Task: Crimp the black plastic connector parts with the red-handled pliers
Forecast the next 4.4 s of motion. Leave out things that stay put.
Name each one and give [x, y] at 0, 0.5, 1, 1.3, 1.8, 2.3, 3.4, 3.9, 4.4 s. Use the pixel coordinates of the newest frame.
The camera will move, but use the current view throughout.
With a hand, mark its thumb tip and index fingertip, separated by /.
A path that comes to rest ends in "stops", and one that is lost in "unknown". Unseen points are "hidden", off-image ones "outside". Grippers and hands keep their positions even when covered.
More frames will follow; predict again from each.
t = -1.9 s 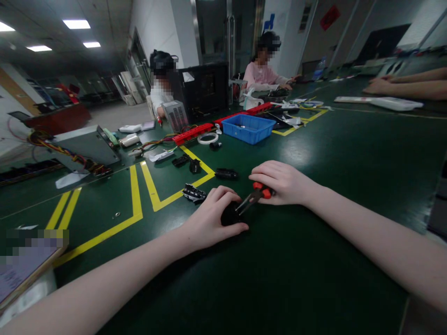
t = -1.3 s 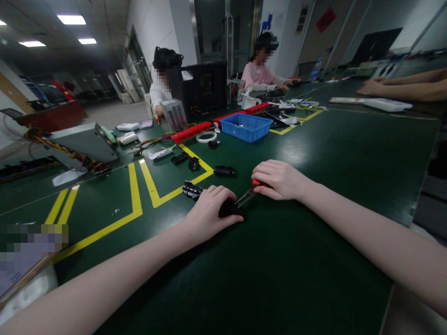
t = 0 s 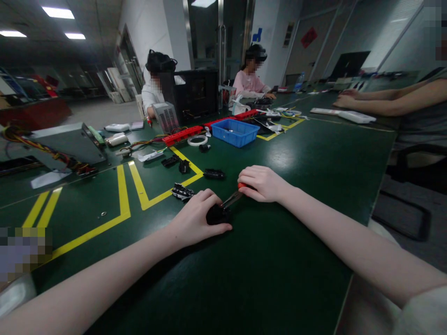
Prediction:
red-handled needle-nose pliers: [238, 194] [237, 196] [240, 193] [241, 193] [244, 186] [249, 183] stops
black plastic connector: [216, 215] [215, 214] [214, 211] [214, 212] [221, 203] [231, 198] [226, 196] stops
left hand: [231, 227]/[223, 209] [232, 227]/[222, 210] [230, 220]/[224, 208] [229, 218]/[227, 204] [235, 212]/[234, 201] [243, 204]/[239, 200] [237, 202]/[237, 195] [236, 199]/[237, 193] [235, 201]/[236, 189]
right hand: [239, 188]/[241, 187] [238, 190]/[240, 190] [237, 199]/[245, 190] [239, 196]/[244, 190] [245, 180]/[241, 180] [250, 178]/[243, 178] [249, 187]/[254, 180] [251, 187]/[255, 183] [251, 187]/[256, 184]

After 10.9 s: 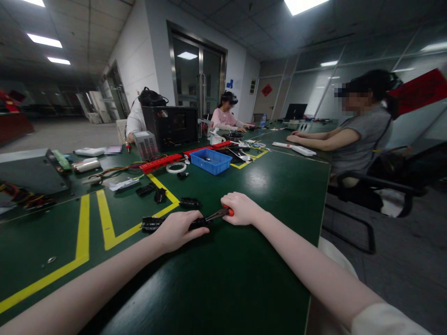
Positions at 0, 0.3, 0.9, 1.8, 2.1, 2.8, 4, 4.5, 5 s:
red-handled needle-nose pliers: [223, 212] [223, 212] [223, 212] [227, 204] [226, 204] [223, 207] [221, 208] [220, 211] [219, 212]
left hand: [207, 228]/[202, 224] [206, 230]/[202, 221] [208, 228]/[204, 223] [219, 259]/[218, 246] unknown
right hand: [223, 216]/[228, 211] [223, 215]/[227, 211] [223, 216]/[228, 211] [229, 206]/[231, 202] [224, 207]/[227, 204] [223, 211]/[224, 206] [213, 220]/[222, 208] stops

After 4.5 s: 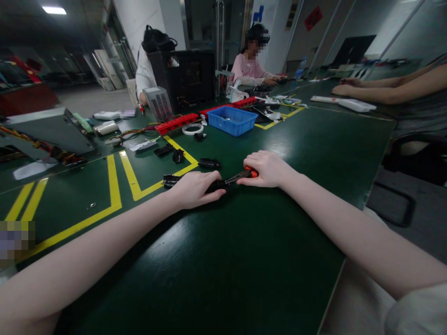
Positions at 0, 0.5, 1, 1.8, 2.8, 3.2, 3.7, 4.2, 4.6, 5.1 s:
left hand: [224, 191]/[219, 184] [227, 197]/[226, 180] stops

